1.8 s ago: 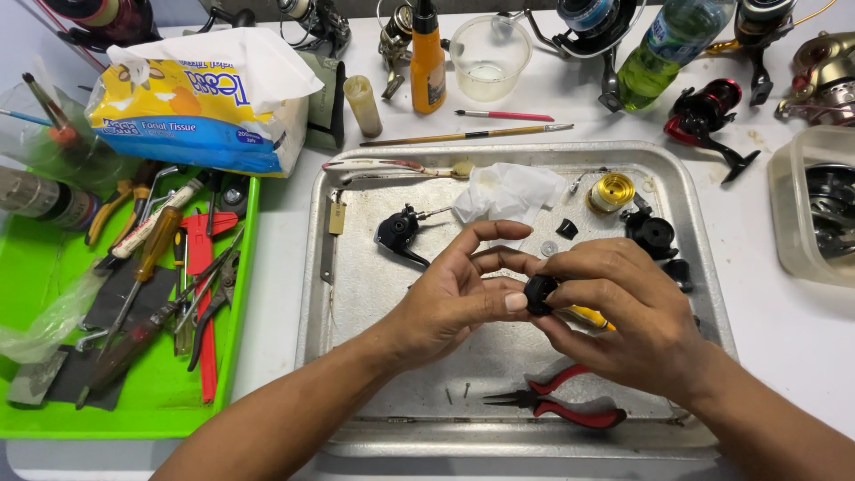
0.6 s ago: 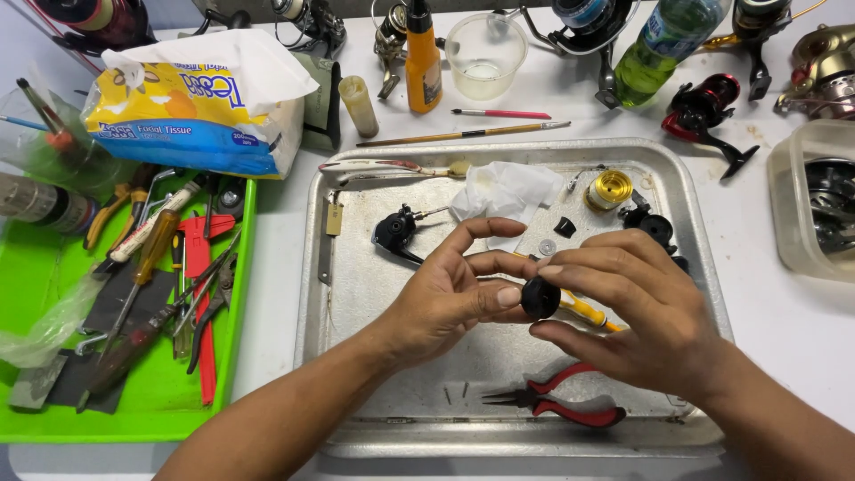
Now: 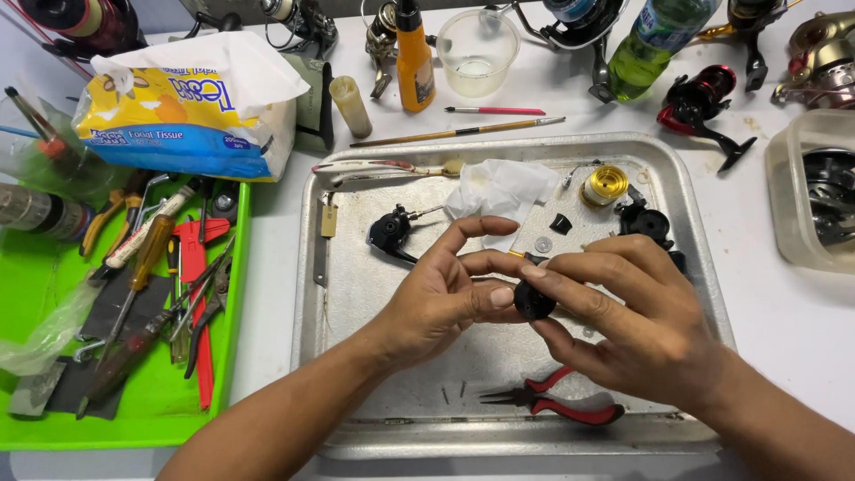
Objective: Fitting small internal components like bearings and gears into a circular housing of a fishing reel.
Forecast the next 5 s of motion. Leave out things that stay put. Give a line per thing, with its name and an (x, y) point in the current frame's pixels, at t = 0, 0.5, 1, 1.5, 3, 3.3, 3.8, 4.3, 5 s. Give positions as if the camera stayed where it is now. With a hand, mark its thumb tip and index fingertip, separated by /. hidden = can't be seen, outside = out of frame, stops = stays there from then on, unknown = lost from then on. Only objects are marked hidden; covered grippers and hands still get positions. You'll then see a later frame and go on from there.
right hand: (533, 311)/(532, 269) (530, 316)/(532, 283) (536, 316)/(534, 274) (534, 323)/(528, 282) (549, 326)/(547, 278) (542, 333)/(534, 290) (536, 327)/(529, 287) (531, 324)/(531, 282) (523, 311)/(538, 274)

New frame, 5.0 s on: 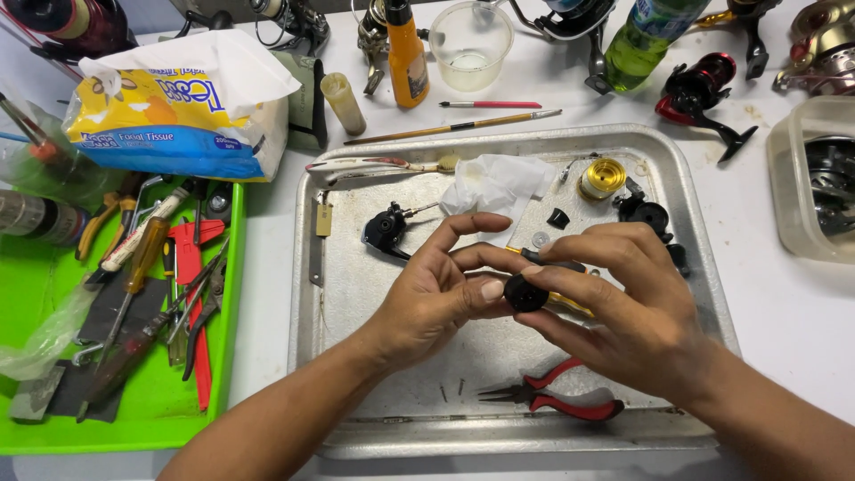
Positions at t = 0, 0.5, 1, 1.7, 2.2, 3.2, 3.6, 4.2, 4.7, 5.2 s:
black round housing cap: (525, 293) (515, 277) (520, 273) (520, 277) (524, 277) (522, 282) (517, 280) (526, 310) (527, 321) (526, 312)
left hand: (496, 288)/(504, 225) (506, 285)/(491, 230) (508, 287)/(493, 220) (505, 290)/(487, 233) (490, 295)/(479, 221) (510, 290)/(506, 282) (508, 289)/(499, 281) (506, 319)/(519, 305) (504, 329)/(522, 320) (504, 314)/(527, 306)
right hand: (517, 308)/(532, 271) (516, 294)/(514, 256) (533, 283)/(543, 286) (538, 282)/(539, 287) (542, 281)/(541, 283) (539, 290)/(540, 293) (525, 328)/(532, 251) (518, 336)/(536, 283) (506, 346)/(545, 302) (511, 333)/(541, 288)

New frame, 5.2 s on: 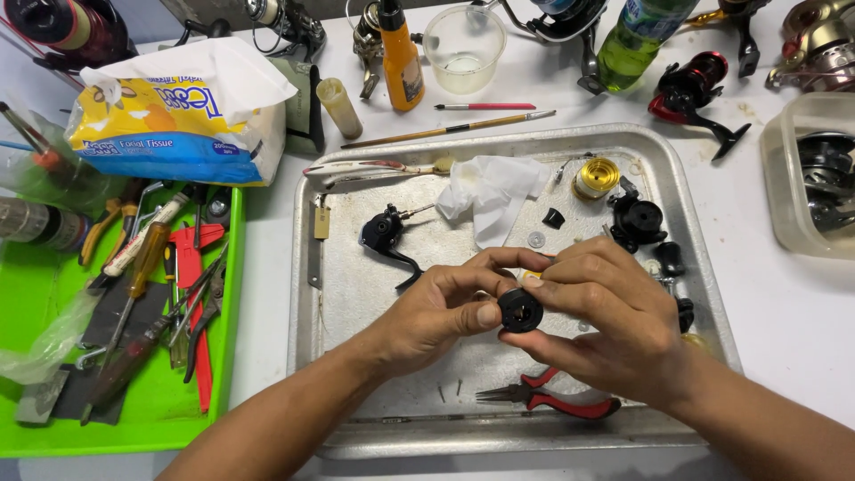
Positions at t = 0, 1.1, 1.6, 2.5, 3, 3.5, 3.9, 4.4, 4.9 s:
black round housing cap: (520, 311) (522, 294) (543, 290) (548, 268) (551, 266) (554, 269) (554, 266) (566, 234) (553, 255)
black roller bearing cage: hidden hidden (512, 280) (504, 263) (507, 267) (510, 269) (504, 260) (505, 262) (504, 269)
left hand: (498, 314)/(521, 306) (501, 309)/(507, 296) (491, 289)/(508, 282) (480, 272)/(493, 266) (485, 274)/(498, 268) (487, 275)/(502, 270) (482, 267)/(492, 261) (480, 269)/(494, 262) (481, 271)/(489, 283)
right hand: (506, 333)/(535, 288) (519, 315)/(522, 268) (536, 319)/(543, 256) (534, 286)/(564, 250) (527, 287)/(568, 250) (522, 293)/(561, 244) (523, 294)/(563, 240) (544, 260)/(577, 211) (541, 281)/(559, 227)

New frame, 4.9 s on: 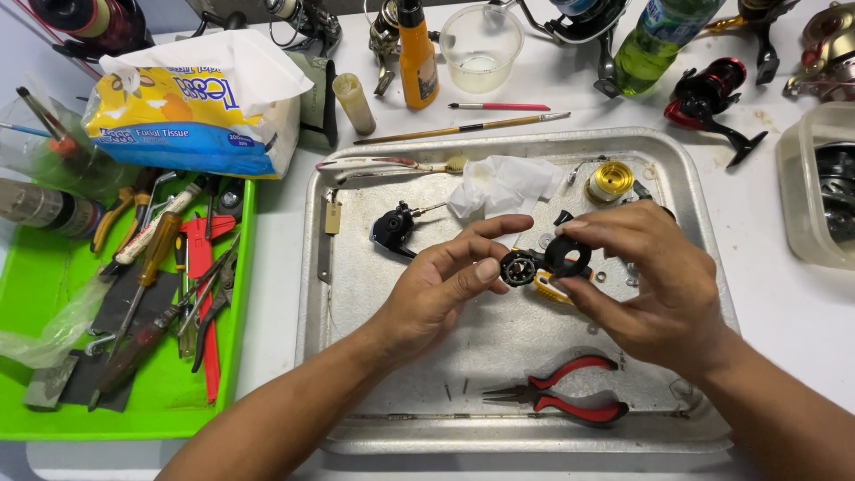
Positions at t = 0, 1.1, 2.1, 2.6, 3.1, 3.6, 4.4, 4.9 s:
black round housing cap: (568, 257) (578, 250) (528, 283) (528, 282) (529, 282) (526, 273) (518, 289) (508, 293)
left hand: (495, 269)/(502, 282) (498, 263)/(501, 288) (506, 265)/(514, 284) (506, 268)/(516, 288) (507, 273)/(526, 277) (512, 284)/(517, 272) (502, 275)/(540, 255) (502, 270)/(539, 258)
right hand: (554, 282)/(575, 228) (563, 275)/(594, 225) (525, 304)/(529, 267) (521, 304)/(532, 260) (522, 302)/(534, 263) (520, 286)/(527, 251) (523, 304)/(520, 270) (523, 297)/(507, 274)

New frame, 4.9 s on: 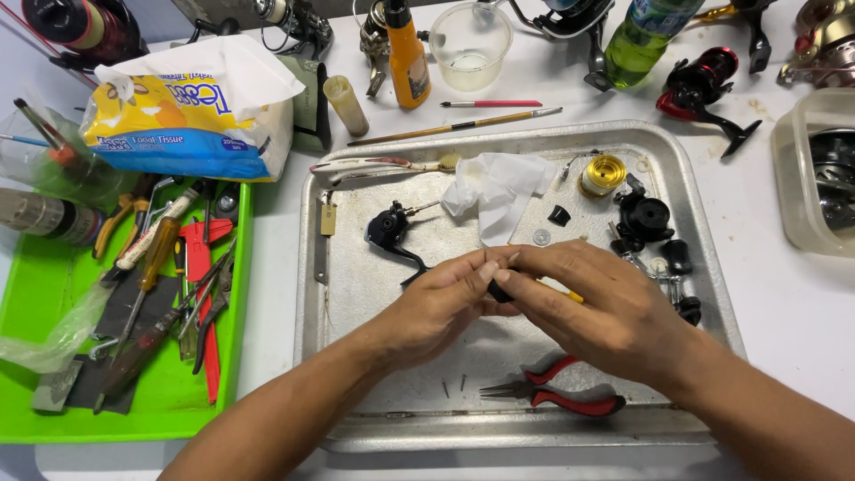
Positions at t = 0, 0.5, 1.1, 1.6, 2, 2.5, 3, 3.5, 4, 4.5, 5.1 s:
black round housing cap: (500, 290) (508, 263) (512, 273) (517, 276) (520, 274) (519, 276) (515, 280) (519, 276) (553, 261) (519, 294) (518, 294)
left hand: (494, 268)/(532, 254) (500, 273)/(517, 257) (506, 286)/(530, 256) (500, 276)/(516, 280) (498, 280)/(534, 262) (498, 282)/(523, 269) (492, 285)/(513, 286) (492, 274)/(528, 260) (490, 268)/(533, 248) (496, 280)/(540, 266) (493, 286)/(531, 281)
right hand: (513, 293)/(496, 270) (532, 279)/(518, 264) (527, 278)/(528, 288) (510, 297)/(520, 259) (513, 294)/(537, 273) (512, 294)/(518, 274) (525, 306)/(525, 284) (523, 300)/(529, 279) (555, 286)/(580, 254) (517, 313)/(521, 273) (514, 316)/(523, 275)

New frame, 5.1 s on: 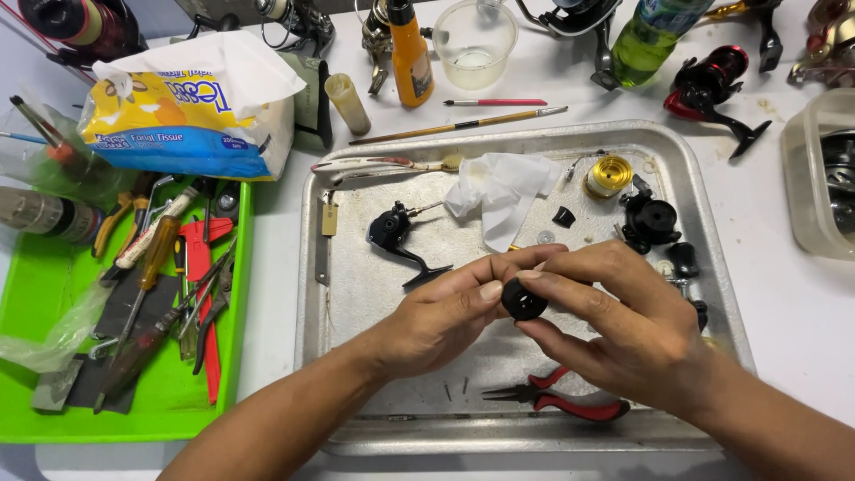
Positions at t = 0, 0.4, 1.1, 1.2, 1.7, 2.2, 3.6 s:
black round housing cap: (524, 298) (525, 302) (517, 289) (516, 286) (521, 285) (518, 279) (516, 276)
left hand: (498, 290)/(537, 284) (497, 295)/(546, 271) (500, 293)/(535, 262) (499, 288)/(542, 252) (509, 287)/(522, 287) (508, 285)/(506, 264) (506, 279)/(505, 269)
right hand: (519, 319)/(529, 278) (525, 323)/(529, 280) (511, 320)/(521, 258) (540, 305)/(537, 245) (537, 290)/(539, 296) (532, 286)/(526, 278) (531, 273)/(526, 285)

